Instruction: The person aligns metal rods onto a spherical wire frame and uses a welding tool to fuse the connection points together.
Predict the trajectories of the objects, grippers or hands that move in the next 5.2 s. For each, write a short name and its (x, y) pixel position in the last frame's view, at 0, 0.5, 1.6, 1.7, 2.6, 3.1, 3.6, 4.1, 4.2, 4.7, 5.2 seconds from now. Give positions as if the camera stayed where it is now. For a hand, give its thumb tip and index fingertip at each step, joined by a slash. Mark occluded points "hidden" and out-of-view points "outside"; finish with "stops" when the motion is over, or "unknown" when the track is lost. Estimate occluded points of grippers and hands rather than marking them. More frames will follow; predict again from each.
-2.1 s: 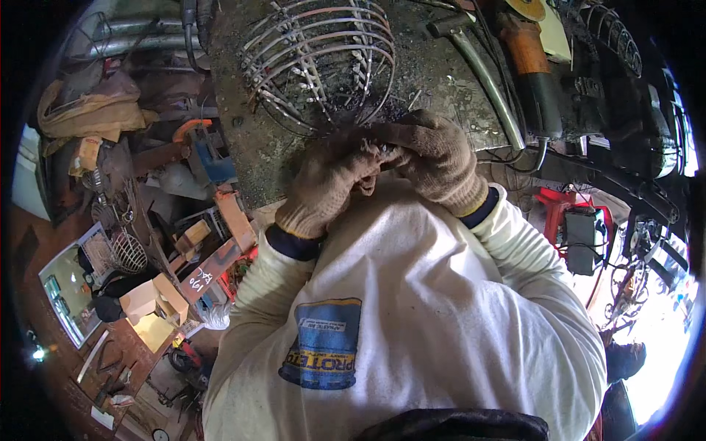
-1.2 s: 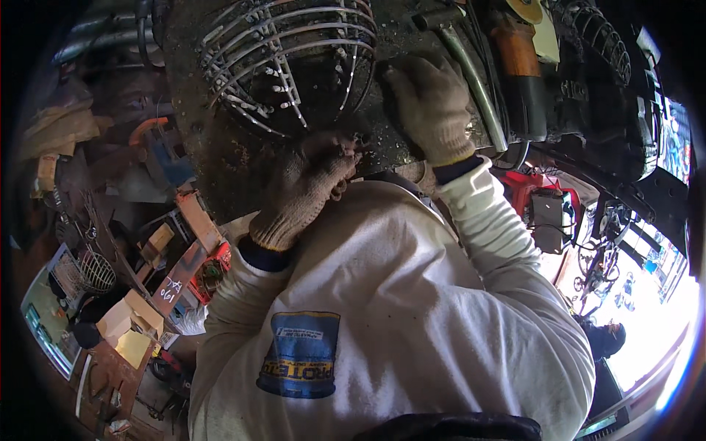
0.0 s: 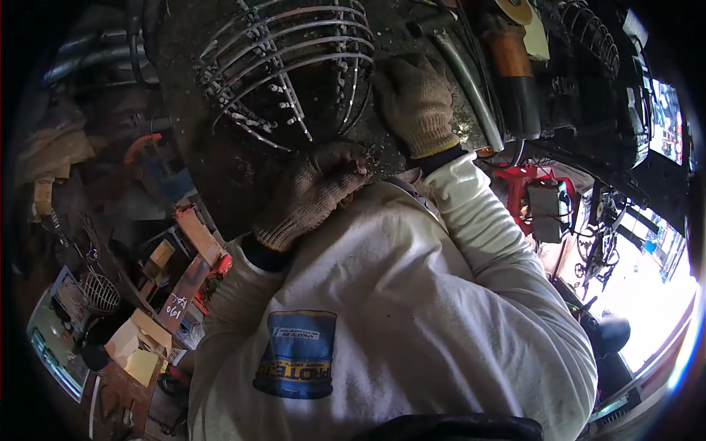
left hand: (364, 176)/(369, 157) (369, 121)/(390, 97) (359, 142)/(365, 111) (355, 150)/(362, 127) (337, 145)/(338, 130) (346, 129)/(339, 117) (354, 159)/(349, 147) (345, 158)/(338, 141) (345, 158)/(340, 141) (344, 161)/(340, 141) (347, 162)/(346, 141)
right hand: (378, 76)/(384, 64) (388, 107)/(390, 87) (380, 58)/(383, 47) (376, 55)/(381, 44) (468, 59)/(477, 50) (537, 93)/(541, 74) (376, 163)/(362, 140) (377, 48)/(386, 39) (377, 47)/(385, 40) (377, 49)/(382, 39) (388, 51)/(392, 43)

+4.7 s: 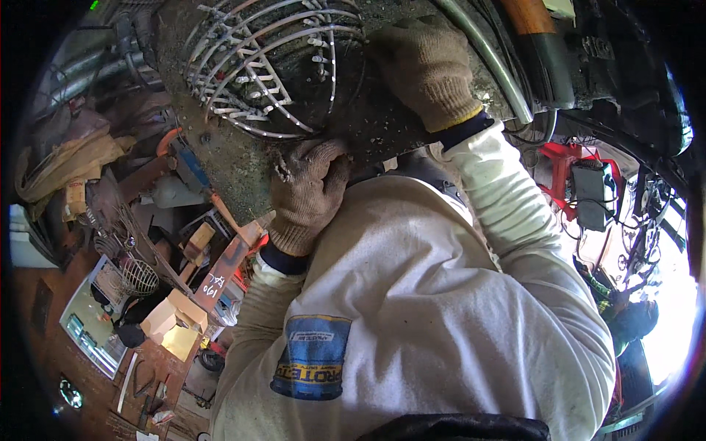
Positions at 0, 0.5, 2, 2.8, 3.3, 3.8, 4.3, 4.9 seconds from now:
long thin metal rod: hidden hidden hidden hidden outside (446, 10) (377, 126) (344, 122)
left hand: (344, 161)/(339, 141) (346, 162)/(346, 141) (342, 71)/(343, 64) (341, 136)/(339, 127) (317, 167)/(320, 156) (288, 167)/(292, 155) (275, 141)/(263, 145) (281, 129)/(266, 141)
right hand: (377, 49)/(381, 39) (387, 51)/(392, 43) (377, 82)/(380, 76) (361, 144)/(367, 122) (463, 28)/(466, 23) (479, 52)/(483, 32) (411, 196)/(409, 173) (352, 186)/(354, 165)

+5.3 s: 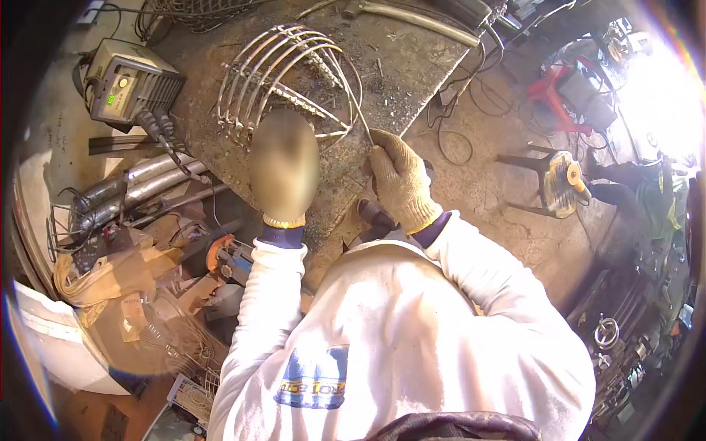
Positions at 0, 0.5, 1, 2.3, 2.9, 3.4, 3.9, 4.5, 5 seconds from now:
long thin metal rod: (357, 108) (351, 104) (352, 103) (288, 204) (288, 178) (292, 177) (290, 181) (290, 172) (293, 171)
left hand: (311, 127)/(291, 149) (310, 128)/(294, 154) (317, 128)/(300, 156) (246, 194)/(262, 199) (286, 178)/(269, 188) (285, 179)/(270, 184) (287, 181)/(275, 186) (290, 176)/(278, 174) (299, 174)/(291, 170)
right hand: (374, 154)/(369, 142) (367, 156)/(367, 137) (368, 155)/(369, 135) outside outside outside outside outside unknown

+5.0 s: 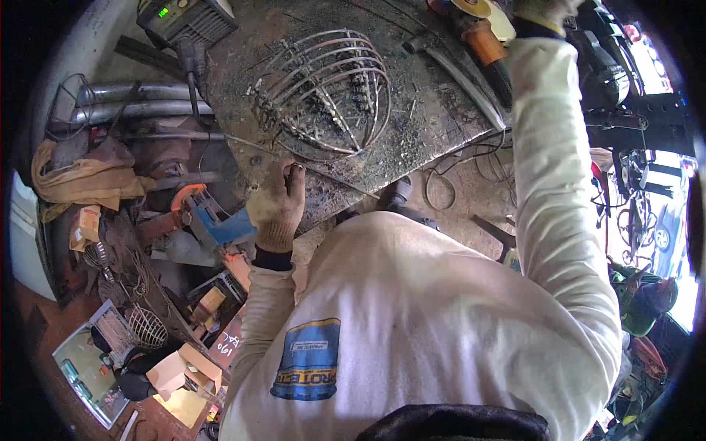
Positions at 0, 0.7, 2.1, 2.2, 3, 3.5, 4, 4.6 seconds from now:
flat metal file: hidden (443, 96) (382, 112) (390, 113) (388, 116) (384, 119) (386, 121) (384, 115)
left hand: (301, 169)/(295, 162) (298, 152)/(284, 144) (295, 162)/(287, 157) (278, 147)/(268, 142) (334, 156)/(335, 136) (347, 162)/(327, 153) (353, 164)/(333, 153) (347, 161)/(329, 152)

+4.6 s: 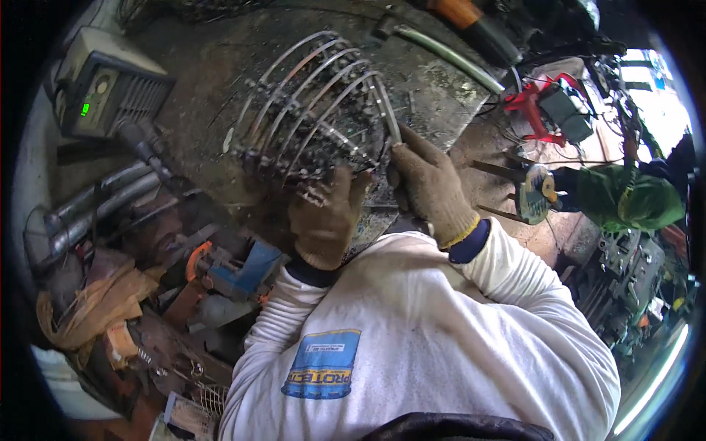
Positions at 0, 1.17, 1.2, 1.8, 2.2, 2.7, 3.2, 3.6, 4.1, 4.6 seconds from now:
domed wire frame cage: (312, 106) (312, 106) (312, 106) (312, 106) (308, 101) (310, 113) (301, 87) (345, 53) (358, 88) (342, 44)
flat metal file: (393, 123) (384, 125) (384, 126) (386, 127) (435, 106) (395, 55) (395, 55) (395, 55) hidden hidden
left hand: (366, 181)/(343, 178) (350, 187)/(354, 164) (348, 187)/(354, 163) (345, 188)/(352, 166) (346, 171)/(328, 164) (373, 156)/(344, 165) (368, 148)/(349, 164) (360, 201)/(309, 208) (300, 232)/(259, 219) (265, 81)/(243, 52)
right hand: (395, 147)/(388, 132) (385, 150)/(387, 128) (384, 149)/(386, 126) (388, 148)/(386, 126) (446, 142)/(438, 128) (384, 99)/(380, 90) (389, 103)/(382, 83) (456, 148)/(405, 135) outside/(431, 12) (428, 16)/outside

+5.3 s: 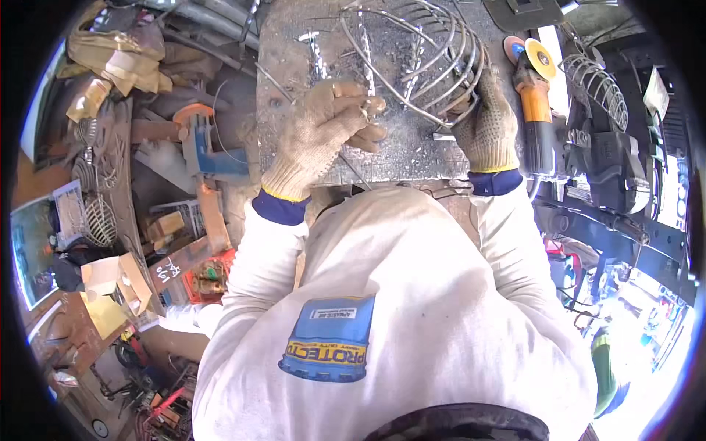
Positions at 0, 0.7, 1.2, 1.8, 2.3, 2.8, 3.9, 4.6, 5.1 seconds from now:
domed wire frame cage: (419, 57) (432, 70) (416, 73) (417, 72) (418, 73) (420, 75) (418, 75) (377, 51) (391, 57)
left hand: (359, 113)/(363, 92) (349, 124)/(362, 103) (363, 106)/(360, 98) (372, 97)/(366, 93) (376, 97)/(370, 86) (378, 98)/(376, 88) (378, 99)/(376, 89) (350, 96)/(345, 87) (354, 95)/(352, 88)
right hand: (487, 74)/(468, 59) (482, 85)/(465, 63) (459, 90)/(456, 70) (481, 81)/(458, 63) (484, 81)/(458, 62) (488, 81)/(460, 62) (484, 86)/(463, 70) (442, 43)/(434, 39) (455, 69)/(442, 67)

